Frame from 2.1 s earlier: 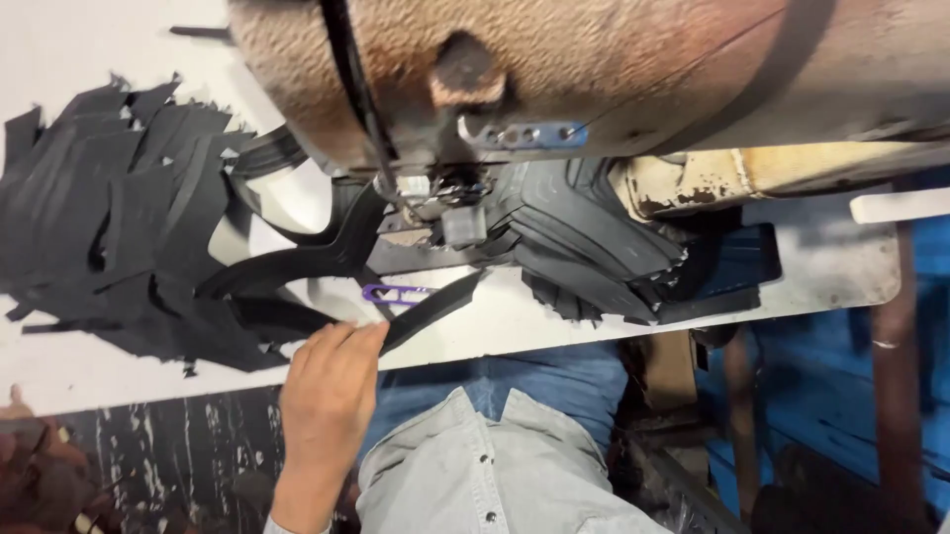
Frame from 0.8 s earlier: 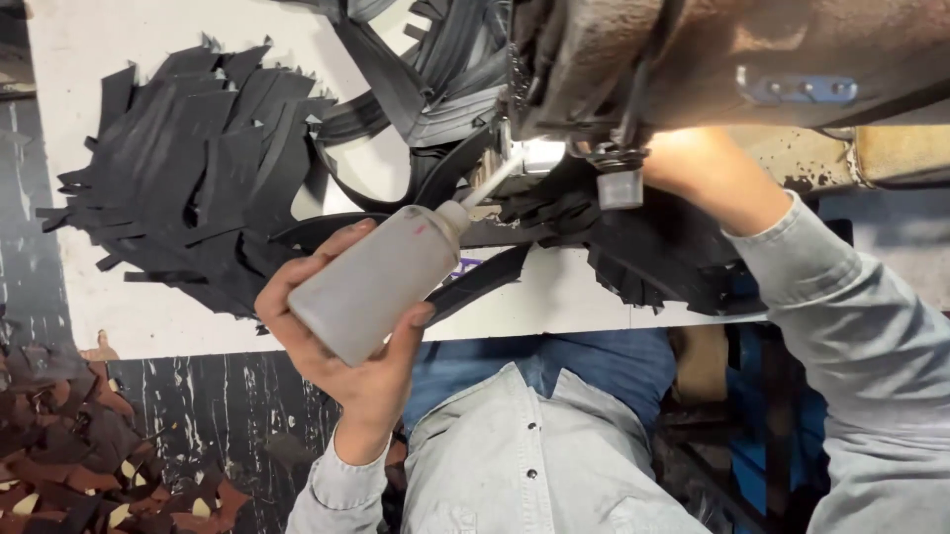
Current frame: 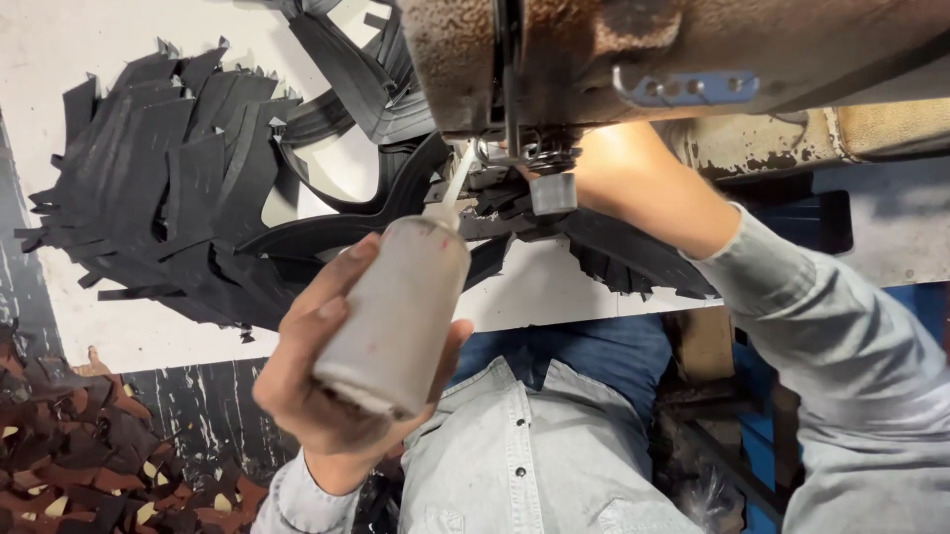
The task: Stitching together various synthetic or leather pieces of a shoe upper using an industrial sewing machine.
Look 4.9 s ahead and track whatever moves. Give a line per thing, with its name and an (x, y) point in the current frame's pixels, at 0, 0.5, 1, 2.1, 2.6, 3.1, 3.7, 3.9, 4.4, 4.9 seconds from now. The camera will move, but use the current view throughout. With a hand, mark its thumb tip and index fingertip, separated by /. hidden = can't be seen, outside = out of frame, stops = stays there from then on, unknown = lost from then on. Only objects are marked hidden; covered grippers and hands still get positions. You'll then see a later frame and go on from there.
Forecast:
translucent plastic oil bottle with long nozzle: (395, 314) (429, 292) (438, 305) (441, 281) (311, 349) (667, 297) (663, 239) (809, 318) hidden hidden
left hand: (461, 329)/(322, 306) (473, 297)/(387, 259) (486, 332)/(399, 272) (489, 315)/(396, 255) (363, 367)/(258, 336) (588, 301)/(619, 288) (642, 302)/(635, 283) (620, 336)/(618, 323) (556, 349)/(554, 340) (486, 359)/(485, 350)
right hand: (520, 158)/(516, 132) (580, 190)/(565, 156) (587, 213)/(569, 178) (565, 185)/(556, 142) (535, 202)/(533, 188) (652, 327)/(672, 281) (644, 265)/(677, 213) (815, 343)/(864, 300) outside (813, 244)/(818, 246)

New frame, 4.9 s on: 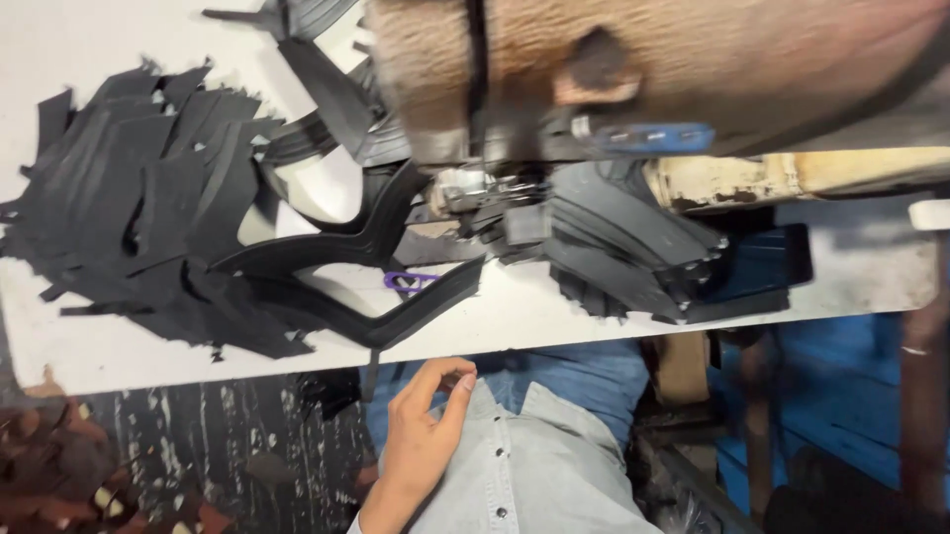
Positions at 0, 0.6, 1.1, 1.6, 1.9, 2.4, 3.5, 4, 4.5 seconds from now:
purple thread snips: (411, 282) (411, 282) (396, 294) (406, 300) (406, 300) (406, 300) hidden hidden hidden
black V-shaped shoe upper piece: (377, 334) (377, 334) (386, 347) (413, 334) (409, 336) (365, 371) (450, 327) (449, 318) (444, 315)
black V-shaped shoe upper piece: (368, 245) (368, 245) (359, 256) (353, 252) (350, 261) (357, 220) hidden hidden hidden
left hand: (466, 379)/(465, 370) (332, 330)/(302, 321) (292, 318)/(284, 315) (373, 348)/(367, 353) (353, 326)/(319, 310) (322, 306)/(337, 297) (424, 214)/(406, 150) (427, 219)/(410, 162) (421, 214)/(402, 157)
right hand: (782, 275)/(787, 276) (403, 357)/(394, 329) (364, 343)/(363, 331) (412, 388)/(389, 377) (416, 431)/(383, 427) (635, 338)/(608, 323) (467, 239)/(487, 214) (539, 189)/(527, 177) (465, 204)/(466, 194)

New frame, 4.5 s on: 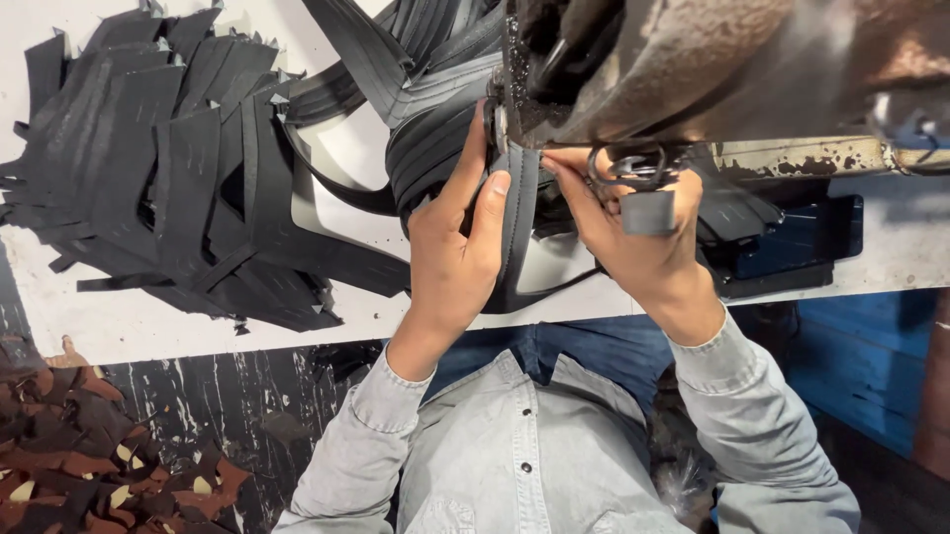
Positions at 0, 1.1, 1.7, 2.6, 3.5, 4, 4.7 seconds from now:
purple thread snips: hidden hidden hidden (521, 159) (525, 236) (606, 379) (848, 219)
black V-shaped shoe upper piece: (508, 289) (518, 261) (557, 284) (557, 284) (557, 284) (557, 284) (543, 272)
left hand: (500, 176)/(480, 106) (470, 213)/(471, 183) (475, 299)/(471, 293) (505, 197)/(544, 129) (531, 232)/(543, 191) (601, 387)/(612, 375) (680, 229)/(653, 217)
right hand: (552, 164)/(556, 152) (630, 155)/(626, 142) (618, 174)/(607, 164) (608, 169)/(621, 179) (731, 325)/(720, 338) (639, 406)/(628, 379) (826, 234)/(844, 210)

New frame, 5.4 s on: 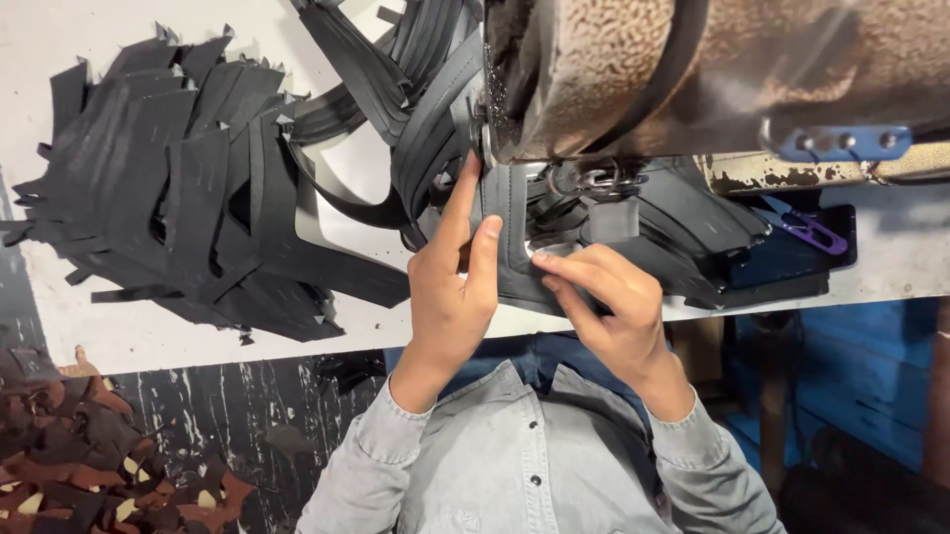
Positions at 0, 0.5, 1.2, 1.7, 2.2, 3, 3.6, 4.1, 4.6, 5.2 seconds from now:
black V-shaped shoe upper piece: (514, 279) (510, 267) (501, 214) (502, 182) (490, 200) (474, 157) (454, 73) stops
black V-shaped shoe upper piece: hidden hidden hidden hidden hidden (648, 197) (605, 277) (607, 291) (471, 352) (473, 331)
left hand: (492, 223)/(466, 155) (489, 254)/(468, 191) (482, 236)/(466, 179) (470, 176)/(466, 137) (468, 226)/(447, 172) (469, 213)/(460, 164) (489, 217)/(464, 197) (633, 249)/(605, 221) (473, 322)/(469, 305) (466, 272)/(445, 220)
right hand: (551, 280)/(543, 254) (557, 264)/(546, 235) (549, 216)/(538, 189) (560, 183)/(557, 184) (503, 250)/(522, 190) (621, 192)/(643, 160) (595, 287)/(623, 277) (587, 324)/(609, 311) (704, 294)/(808, 254) (544, 337)/(574, 278)

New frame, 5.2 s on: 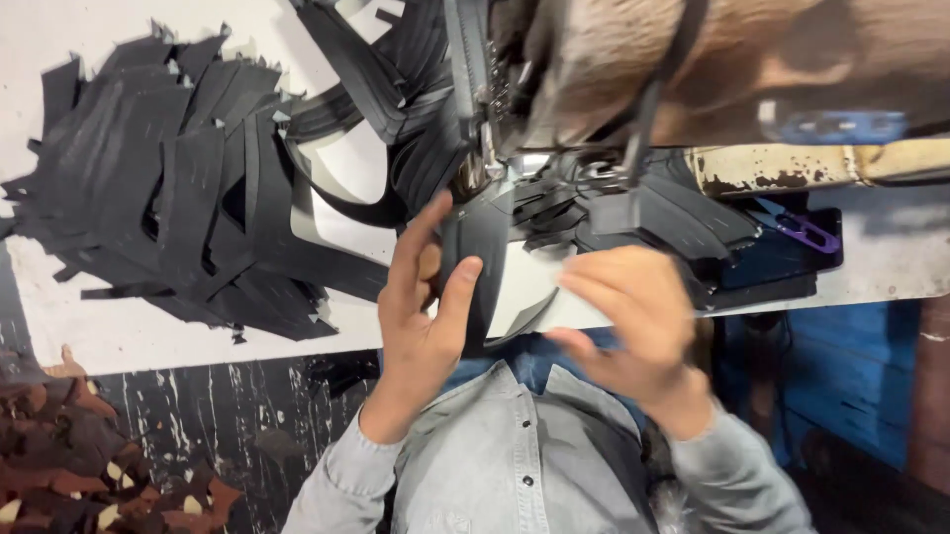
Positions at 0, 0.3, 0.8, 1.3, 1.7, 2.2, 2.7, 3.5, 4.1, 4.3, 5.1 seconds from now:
black V-shaped shoe upper piece: (478, 323) (474, 305) (488, 298) (489, 269) (486, 220) (489, 199) (473, 198) (460, 91) (460, 78) (447, 137) (479, 220)
left hand: (471, 265)/(450, 214) (464, 225)/(457, 177) (476, 211)/(454, 155) (468, 202)/(452, 156) (472, 231)/(453, 192) (450, 164)/(447, 130) (464, 258)/(449, 205) (461, 140)/(449, 100) (449, 104)/(444, 96) (445, 161)/(450, 124) (483, 288)/(443, 220)
right hand: (550, 330)/(580, 270) (494, 327)/(498, 304) (511, 309)/(505, 290) (522, 277)/(513, 257) (537, 219)/(523, 197) (527, 207)/(552, 219) (511, 205)/(512, 188) (516, 194)/(515, 185) (551, 197)/(553, 174) (550, 204)/(556, 179) (503, 194)/(497, 167)

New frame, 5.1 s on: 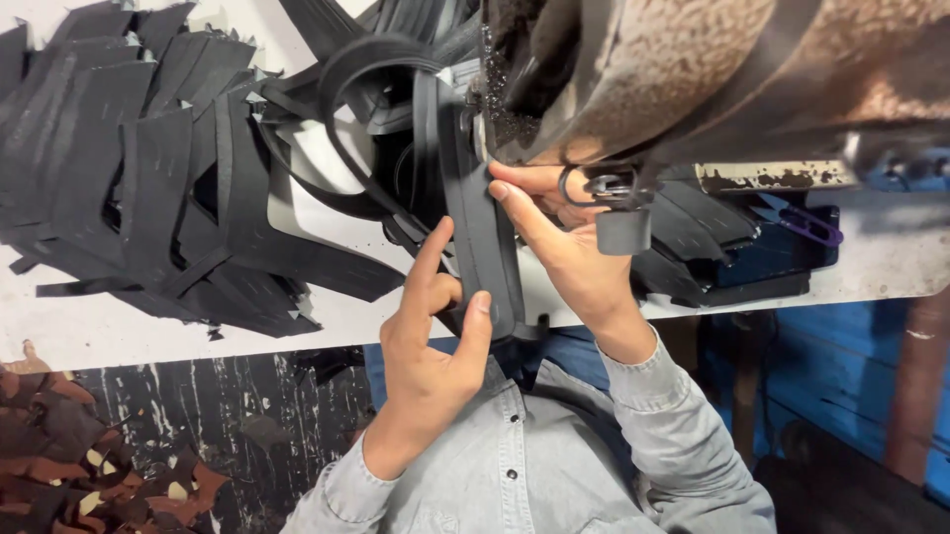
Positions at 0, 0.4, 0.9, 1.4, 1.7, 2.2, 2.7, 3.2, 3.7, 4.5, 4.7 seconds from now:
black V-shaped shoe upper piece: (478, 223) (473, 192) (470, 149) (463, 117) (449, 126) (456, 139) (462, 99) (412, 37) (403, 34) (483, 295) (478, 300)
left hand: (481, 297)/(440, 223) (463, 242)/(437, 175) (457, 154)/(443, 70) (452, 128)/(459, 96) (459, 166)/(463, 131) (472, 270)/(438, 204) (458, 210)/(432, 144) (453, 136)/(447, 98) (447, 144)/(446, 52) (470, 187)/(457, 134) (462, 178)/(449, 121)
right hand: (505, 194)/(500, 164) (506, 193)/(502, 163) (515, 203)/(510, 181) (540, 188)/(541, 176) (514, 198)/(518, 175) (506, 195)/(503, 170) (508, 191)/(513, 192) (567, 159)/(587, 137) (617, 153)/(643, 81) (497, 300)/(518, 268) (501, 312)/(517, 286)

